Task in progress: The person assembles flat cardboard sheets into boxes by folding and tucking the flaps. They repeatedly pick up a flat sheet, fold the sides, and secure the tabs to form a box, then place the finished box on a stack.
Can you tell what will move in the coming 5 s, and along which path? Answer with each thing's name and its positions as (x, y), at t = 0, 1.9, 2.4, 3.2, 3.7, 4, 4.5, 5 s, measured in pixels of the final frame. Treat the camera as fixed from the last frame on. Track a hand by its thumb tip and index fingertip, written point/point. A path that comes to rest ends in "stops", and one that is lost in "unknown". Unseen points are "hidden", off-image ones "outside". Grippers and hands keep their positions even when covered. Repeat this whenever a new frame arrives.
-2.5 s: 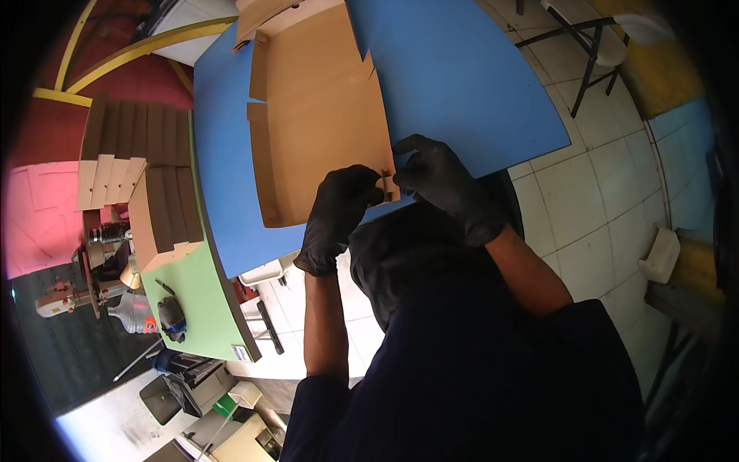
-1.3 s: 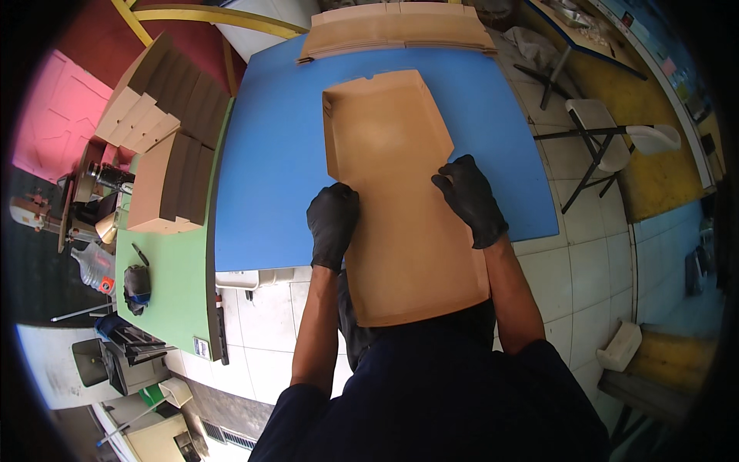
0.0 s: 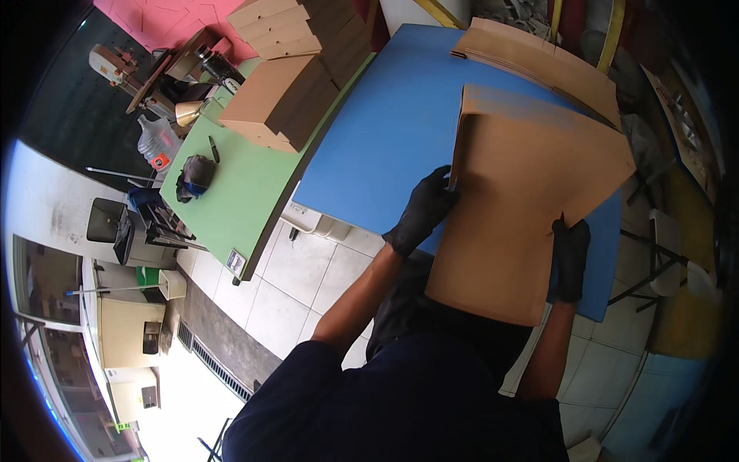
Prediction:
brown cardboard pizza box: (510, 202) (480, 155) (485, 149) (529, 170) (544, 171) (550, 164) (561, 167) (558, 179)
left hand: (454, 189)/(454, 175) (515, 190)/(518, 185) (519, 194)/(522, 189) (481, 160)/(463, 150) (495, 176)/(477, 156) (502, 187)/(484, 163) (501, 175)/(491, 162) (493, 180)/(489, 174)
right hand: (556, 222)/(558, 223) (536, 192)/(539, 184) (541, 196)/(546, 186) (581, 208)/(584, 198) (528, 183)/(531, 179) (493, 174)/(494, 166) (513, 171)/(515, 161) (498, 180)/(499, 183)

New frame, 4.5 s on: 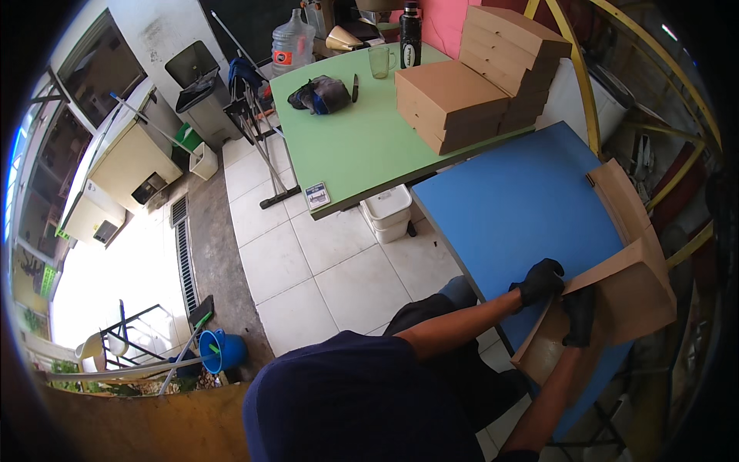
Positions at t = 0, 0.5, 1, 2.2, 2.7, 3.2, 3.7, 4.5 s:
brown cardboard pizza box: (600, 312) (597, 318) (599, 318) (594, 319) (594, 316) (591, 320) (584, 320) (571, 305)
left hand: (561, 288)/(560, 274) (556, 288)/(555, 282) (558, 286)/(557, 281) (552, 288)/(552, 280) (550, 283)/(549, 271) (552, 284)/(554, 267) (555, 299)/(564, 265) (541, 245)/(559, 240)
right hand: (566, 291)/(571, 285) (561, 291)/(559, 293) (568, 291)/(563, 292) (557, 293)/(558, 291) (557, 291)/(555, 289) (558, 291)/(555, 291) (598, 348)/(592, 360) (599, 344)/(603, 338)

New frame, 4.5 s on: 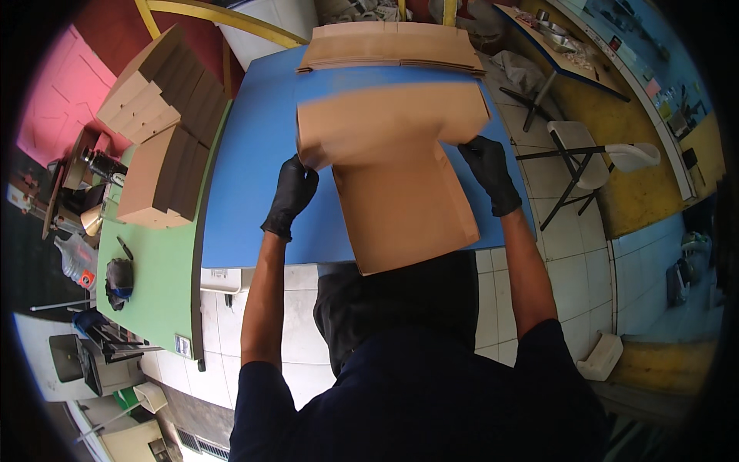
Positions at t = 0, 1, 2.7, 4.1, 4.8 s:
brown cardboard pizza box: (395, 162) (394, 185) (144, 181) (138, 167) (139, 169)
left hand: (314, 168)/(321, 145) (351, 239)/(341, 227) (124, 236)/(118, 231) (161, 179)/(133, 174) (158, 188)/(115, 197)
right hand: (461, 147)/(459, 138) (441, 239)/(445, 211) (384, 225)/(386, 188) (384, 225)/(380, 205) (374, 226)/(373, 202)

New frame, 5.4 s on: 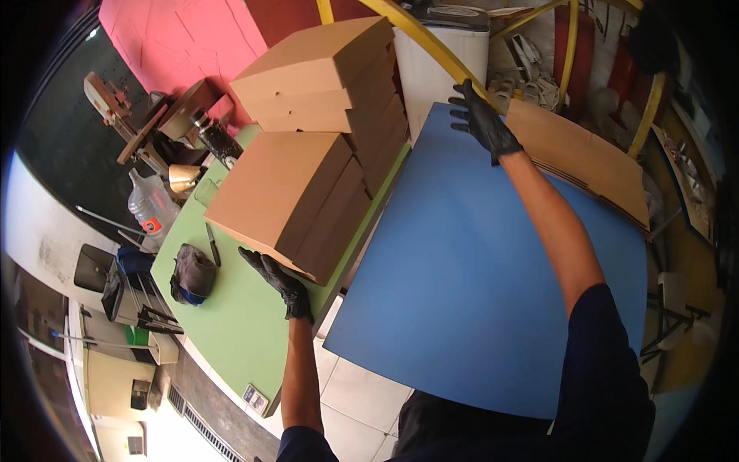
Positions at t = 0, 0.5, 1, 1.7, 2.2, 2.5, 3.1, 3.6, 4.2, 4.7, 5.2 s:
flat brown cardboard box blank: hidden hidden hidden hidden hidden hidden hidden hidden (579, 153) (592, 146) (563, 318)
left hand: (266, 256)/(244, 247) (275, 266)/(270, 257) (260, 268)/(222, 260) (309, 267)/(238, 264) (269, 288)/(234, 282) (308, 310)/(273, 300) (300, 310)/(272, 300) (282, 314)/(268, 302) (270, 318)/(268, 306) (265, 317)/(265, 303) (270, 308)/(271, 292)
right hand: (469, 79)/(454, 88) (400, 61)/(392, 76) (403, 78)/(401, 76) (418, 94)/(426, 88) (342, 101)/(345, 97) (331, 98)/(336, 94) (313, 83)/(310, 45) (464, 132)/(470, 108) (564, 169)/(563, 168) (599, 141)/(590, 127) (653, 345)/(661, 334)

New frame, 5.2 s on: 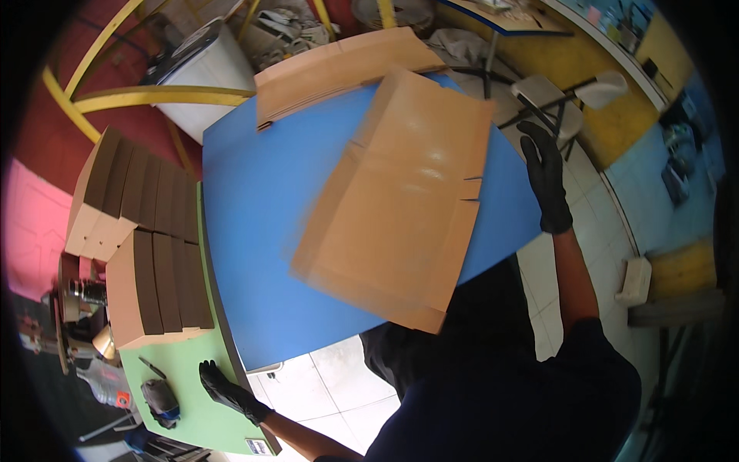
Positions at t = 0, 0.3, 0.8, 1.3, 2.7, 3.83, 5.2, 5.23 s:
flat brown cardboard box blank: (398, 196) (419, 227) (457, 219) (487, 217) (506, 356) (480, 310) (516, 258) (513, 258)
left hand: (206, 375)/(202, 365) (217, 363)/(210, 352) (329, 209)/(284, 170) (377, 138)/(319, 105) (509, 264)/(483, 241) (324, 276)/(261, 271) (288, 204)/(285, 195) (290, 203)/(287, 194)
right hand: (517, 140)/(517, 125) (489, 147)/(502, 125) (520, 122)/(520, 80) (567, 124)/(591, 83) (573, 236)/(563, 215) (555, 170)/(531, 144) (596, 112)/(581, 59) (590, 107)/(576, 50)

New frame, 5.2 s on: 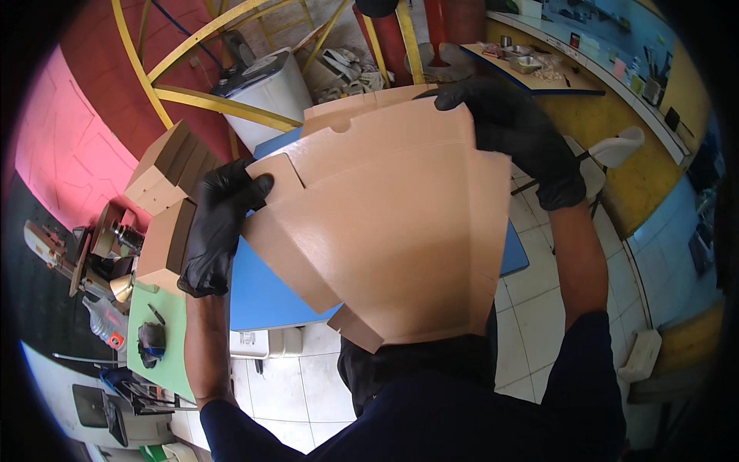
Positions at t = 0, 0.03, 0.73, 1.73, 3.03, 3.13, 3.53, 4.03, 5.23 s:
flat brown cardboard box blank: (393, 237) (392, 237) (389, 233) (384, 220) (394, 235) (396, 251) (400, 272) stops
left hand: (269, 181)/(270, 177) (269, 180)/(271, 177) (288, 185)/(303, 181) (302, 196)/(315, 198) (336, 224)/(341, 226) (342, 236)/(347, 238) (344, 255)/(351, 258) (349, 279)/(356, 285) (356, 332)/(363, 339)
right hand: (463, 128)/(443, 90) (458, 125)/(440, 85) (452, 129)/(443, 94) (450, 144)/(440, 140) (445, 207)/(440, 201) (441, 220)/(437, 220) (437, 228)/(436, 239) (455, 262)/(449, 266) (459, 314)/(453, 307)

